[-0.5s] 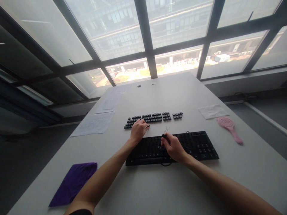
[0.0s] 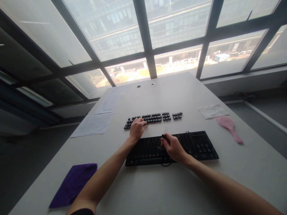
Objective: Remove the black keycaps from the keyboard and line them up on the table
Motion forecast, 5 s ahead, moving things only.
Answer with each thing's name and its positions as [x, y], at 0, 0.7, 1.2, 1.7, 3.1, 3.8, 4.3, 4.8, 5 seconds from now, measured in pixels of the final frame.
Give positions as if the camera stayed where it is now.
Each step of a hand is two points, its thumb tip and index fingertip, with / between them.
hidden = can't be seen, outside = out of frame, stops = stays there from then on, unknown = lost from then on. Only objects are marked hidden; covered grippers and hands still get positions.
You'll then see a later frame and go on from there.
wire keycap puller with black handle: [164, 136] [164, 138] [163, 149] [168, 138] [169, 135] [170, 136] [164, 151] [170, 138] [170, 136]
small black keycap: hidden hidden hidden [165, 144] [149, 124] stops
left hand: [147, 125]/[147, 124] [158, 147]/[162, 146] [164, 153]/[163, 151] [164, 151]/[165, 146] [150, 125]/[150, 125] [163, 144]/[167, 144] [167, 155]/[166, 153] [167, 149]/[168, 145] [167, 149]/[168, 145]
right hand: [162, 139]/[163, 143] [163, 142]/[163, 146] [164, 150]/[163, 154] [166, 141]/[166, 144] [167, 138]/[167, 142] [169, 140]/[169, 144] [167, 151]/[166, 155] [169, 140]/[169, 144] [169, 140]/[168, 141]

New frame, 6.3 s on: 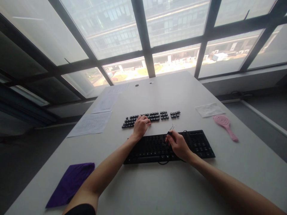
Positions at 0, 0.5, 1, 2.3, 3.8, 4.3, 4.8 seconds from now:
wire keycap puller with black handle: [170, 133] [172, 133] [165, 146] [175, 132] [187, 128] [183, 129] [184, 128]
small black keycap: hidden hidden hidden [158, 129] [152, 123] [152, 123] hidden
wide black keycap: hidden hidden hidden hidden hidden [175, 141] [159, 122]
left hand: [150, 123]/[150, 123] [159, 140]/[163, 139] [166, 153]/[168, 149] [159, 131]/[159, 129] [177, 152]/[177, 146] [176, 149]/[177, 148] [159, 124]/[160, 123]
right hand: [167, 136]/[167, 139] [170, 137]/[170, 140] [167, 147]/[165, 151] [173, 134]/[173, 138] [184, 129]/[183, 134] [181, 129]/[180, 135] [181, 128]/[180, 134]

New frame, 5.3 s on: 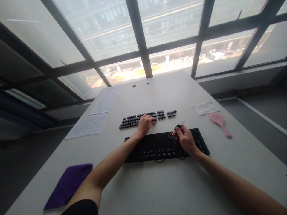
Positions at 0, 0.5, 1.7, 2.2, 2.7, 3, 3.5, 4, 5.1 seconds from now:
wire keycap puller with black handle: [178, 127] [179, 126] [196, 130] [191, 138] [199, 131] [199, 132] [200, 131] [200, 131] [198, 131]
small black keycap: hidden hidden hidden hidden [195, 138] [194, 137] [188, 134] [170, 119] [171, 118]
left hand: [154, 122]/[155, 120] [154, 122]/[154, 122] [193, 147]/[190, 140] [192, 146]/[191, 143] [194, 144]/[193, 141] [193, 143]/[194, 139] [188, 135]/[187, 133] [170, 121]/[169, 120] [192, 139]/[192, 141]
right hand: [176, 127]/[176, 132] [176, 127]/[175, 132] [194, 134]/[194, 138] [192, 140]/[191, 144] [197, 135]/[195, 136] [196, 136]/[195, 136] [197, 133]/[196, 136] [197, 134]/[195, 136] [197, 135]/[197, 138]

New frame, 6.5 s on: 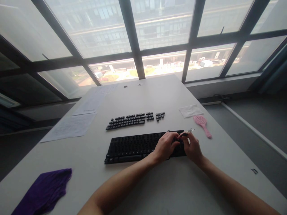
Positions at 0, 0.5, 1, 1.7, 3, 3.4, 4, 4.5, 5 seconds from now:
wire keycap puller with black handle: [185, 134] [187, 132] [188, 132] [193, 130] [185, 137] [187, 135] [190, 130] [191, 129] [192, 130]
small black keycap: [180, 138] [182, 137] [161, 122] hidden [160, 120] stops
small black keycap: hidden hidden hidden hidden hidden [183, 139] [185, 137] [168, 121] [164, 121]
left hand: [179, 143]/[179, 138] [179, 142]/[181, 141] [162, 123]/[163, 124] [163, 120]/[164, 121] [184, 145]/[183, 143] [183, 144]/[183, 141] [183, 140]/[186, 139] [169, 123]/[170, 120] [165, 120]/[164, 121]
right hand: [183, 136]/[181, 137] [185, 134]/[184, 136] [184, 134]/[183, 136] [190, 132]/[188, 135] [185, 139]/[184, 142] [186, 136]/[185, 139] [187, 132]/[187, 135] stops

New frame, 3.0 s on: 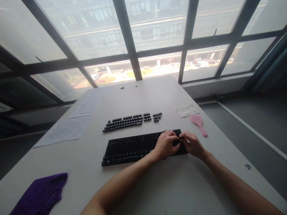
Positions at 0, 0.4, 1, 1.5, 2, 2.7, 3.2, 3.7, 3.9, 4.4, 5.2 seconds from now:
wire keycap puller with black handle: [182, 137] [183, 134] [186, 130] [187, 128] [188, 129] [187, 130] [179, 137] [179, 138] [180, 138] [184, 127] [171, 115]
small black keycap: hidden [180, 139] [182, 136] [164, 121] [161, 121] stops
long black keycap: hidden hidden hidden hidden hidden hidden hidden hidden [179, 142] [180, 130] [165, 120]
left hand: [181, 145]/[180, 142] [180, 143]/[180, 141] [179, 140]/[182, 138] [166, 123]/[167, 120] [162, 121]/[161, 121] [174, 142]/[175, 142] [175, 146]/[175, 145] stops
right hand: [182, 138]/[181, 142] [182, 135]/[182, 138] [184, 132]/[184, 134] [185, 130]/[185, 134] [185, 131]/[185, 133] [183, 131]/[185, 135] [180, 138]/[183, 142] [180, 138]/[184, 142] [180, 138]/[184, 143] [179, 126]/[181, 132] [166, 116]/[170, 120]

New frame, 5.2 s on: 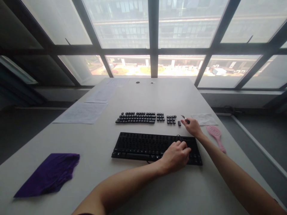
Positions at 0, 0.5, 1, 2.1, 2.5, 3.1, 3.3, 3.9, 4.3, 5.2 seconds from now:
wire keycap puller with black handle: [187, 120] [183, 121] [182, 120] [135, 133] [132, 136] [132, 135] [132, 135] [132, 135] [132, 135] [130, 140]
black modifier keycap: [114, 155] [114, 155] [114, 155] [114, 155] [116, 157] [114, 131] [117, 129] [119, 127] [118, 126] [114, 127]
left hand: [189, 155]/[190, 152] [189, 155]/[189, 153] [189, 156]/[189, 153] [119, 158]/[121, 153] [118, 154]/[121, 153] [114, 131]/[115, 130] [116, 128]/[116, 126] [117, 127]/[119, 125] [116, 127]/[118, 125] [113, 133]/[117, 131]
right hand: [181, 120]/[184, 125] [179, 124]/[180, 124] [177, 123]/[179, 123] [130, 136]/[129, 137] [127, 138]/[127, 140] [128, 137]/[127, 141] [128, 137]/[128, 143] [128, 138]/[128, 142] [128, 138]/[128, 142] [125, 143]/[124, 142]

